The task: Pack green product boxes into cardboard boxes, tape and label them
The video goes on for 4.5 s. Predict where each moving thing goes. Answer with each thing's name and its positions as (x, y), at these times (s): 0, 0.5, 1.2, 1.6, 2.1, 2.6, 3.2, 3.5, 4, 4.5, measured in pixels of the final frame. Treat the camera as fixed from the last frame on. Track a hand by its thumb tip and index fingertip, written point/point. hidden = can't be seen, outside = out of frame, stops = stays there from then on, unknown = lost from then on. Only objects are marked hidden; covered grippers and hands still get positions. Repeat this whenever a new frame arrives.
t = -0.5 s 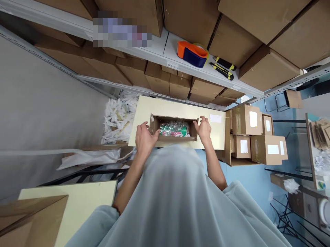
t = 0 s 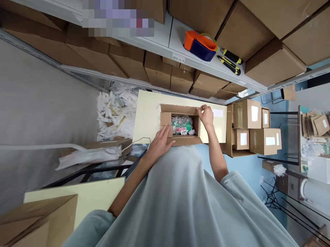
orange and blue tape dispenser: (201, 46) (201, 46) (201, 46) (201, 46) (201, 46) (196, 43) (187, 87) (182, 114) (178, 130) (182, 135)
left hand: (174, 140)/(171, 126) (175, 138)/(169, 127) (166, 125)/(164, 119) (166, 120)/(164, 116) (166, 112)/(166, 110) (198, 58)/(202, 58) (176, 106)/(176, 103) (176, 126)/(175, 124) (162, 127)/(161, 117) (172, 132)/(171, 133)
right hand: (198, 108)/(200, 107) (198, 114)/(198, 115) (195, 127)/(196, 124) (197, 123)/(198, 120) (199, 118)/(199, 115) (200, 54)/(203, 44) (186, 98)/(186, 94) (179, 124)/(179, 117) (177, 140)/(177, 135) (183, 145)/(185, 141)

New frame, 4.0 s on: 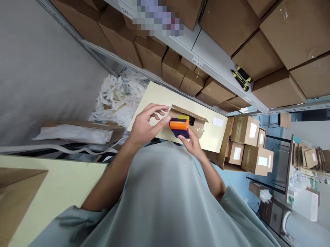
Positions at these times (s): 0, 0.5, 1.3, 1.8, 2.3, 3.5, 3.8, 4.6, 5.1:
small oblong cardboard box: (189, 123) (189, 123) (189, 123) (189, 123) (189, 123) (185, 123) (184, 123) (182, 123) (179, 123)
orange and blue tape dispenser: (180, 126) (183, 131) (192, 128) (186, 116) (179, 118) (180, 121) (188, 125) (217, 134) (212, 135)
left hand: (168, 117)/(169, 109) (176, 125)/(174, 126) (162, 115)/(159, 118) (162, 109)/(161, 116) (159, 110)/(156, 117) (167, 118)/(168, 118) (169, 117)/(168, 118) (168, 118)/(168, 119) (165, 118)/(165, 118)
right hand: (177, 136)/(177, 131) (181, 142)/(184, 139) (193, 133)/(199, 134) (185, 117)/(192, 121) (178, 120)/(184, 123) (174, 125)/(184, 128) (183, 128)/(191, 131) (219, 137)/(219, 139) (214, 137)/(215, 139)

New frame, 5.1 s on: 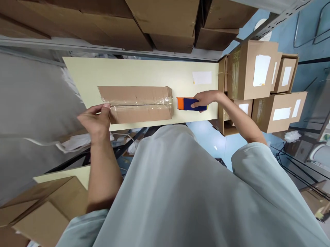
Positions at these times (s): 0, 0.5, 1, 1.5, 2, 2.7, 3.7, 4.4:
small oblong cardboard box: (137, 104) (140, 104) (137, 102) (137, 102) (137, 102) (142, 102) (132, 91) (118, 92)
orange and blue tape dispenser: (192, 104) (190, 99) outside outside outside outside outside outside
left hand: (108, 106)/(108, 106) (107, 104)/(99, 99) outside (24, 13)/outside (104, 110)/(96, 102) (116, 101)/(117, 103) unknown
right hand: (191, 108)/(197, 110) (183, 104)/(188, 101) outside unknown

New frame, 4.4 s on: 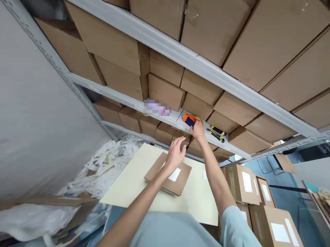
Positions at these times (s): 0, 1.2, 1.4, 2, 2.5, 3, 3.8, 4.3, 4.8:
orange and blue tape dispenser: (191, 120) (188, 173) (194, 180) (192, 196) (195, 204) (205, 199) (203, 197) (204, 200) (185, 206)
left hand: (183, 145)/(185, 139) (180, 185)/(179, 185) (188, 191)/(188, 190) (191, 190)/(189, 185) (188, 209)/(190, 211) (166, 206)/(165, 208) (170, 188)/(169, 187) (182, 181)/(172, 180) unknown
right hand: (192, 126)/(195, 121) (180, 181)/(181, 179) (190, 184)/(185, 186) (192, 210)/(191, 201) (196, 220)/(196, 213) (205, 209)/(207, 205) (201, 206)/(203, 202) (202, 209)/(204, 205) (186, 216)/(187, 211)

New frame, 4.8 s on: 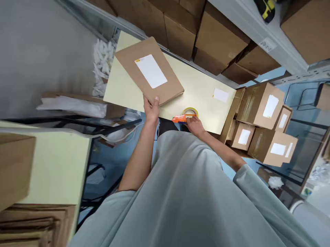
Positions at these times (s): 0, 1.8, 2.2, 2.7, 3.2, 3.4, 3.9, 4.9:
small oblong cardboard box: hidden (146, 65) (148, 67) (140, 67) (143, 76) (143, 77) (145, 79) (136, 70)
orange and blue tape dispenser: (186, 117) (161, 100) (175, 117) (195, 109) (177, 103) (182, 110) (192, 90) outside
right hand: (185, 124)/(187, 120) (157, 103)/(153, 103) (178, 121)/(176, 120) (191, 113)/(195, 111) (181, 108)/(177, 106) (189, 113)/(182, 110) (194, 98)/(192, 92) outside

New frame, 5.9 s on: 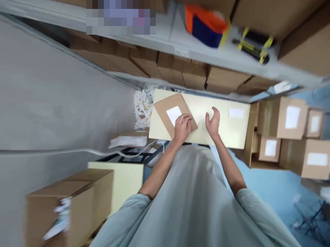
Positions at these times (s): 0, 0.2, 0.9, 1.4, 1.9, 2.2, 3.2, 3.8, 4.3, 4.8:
small oblong cardboard box: (175, 115) (175, 116) (174, 116) (175, 118) (196, 111) (204, 118) (206, 120) (204, 114) stops
left hand: (188, 122)/(192, 119) (190, 125)/(193, 122) (189, 125)/(190, 121) (179, 96)/(175, 93) (176, 102)/(174, 101) (187, 121)/(185, 119) (198, 118)/(195, 120) (190, 128)/(188, 123) (207, 119)/(205, 109) (230, 121)/(232, 115)
right hand: (208, 114)/(211, 107) (203, 131)/(204, 127) unknown

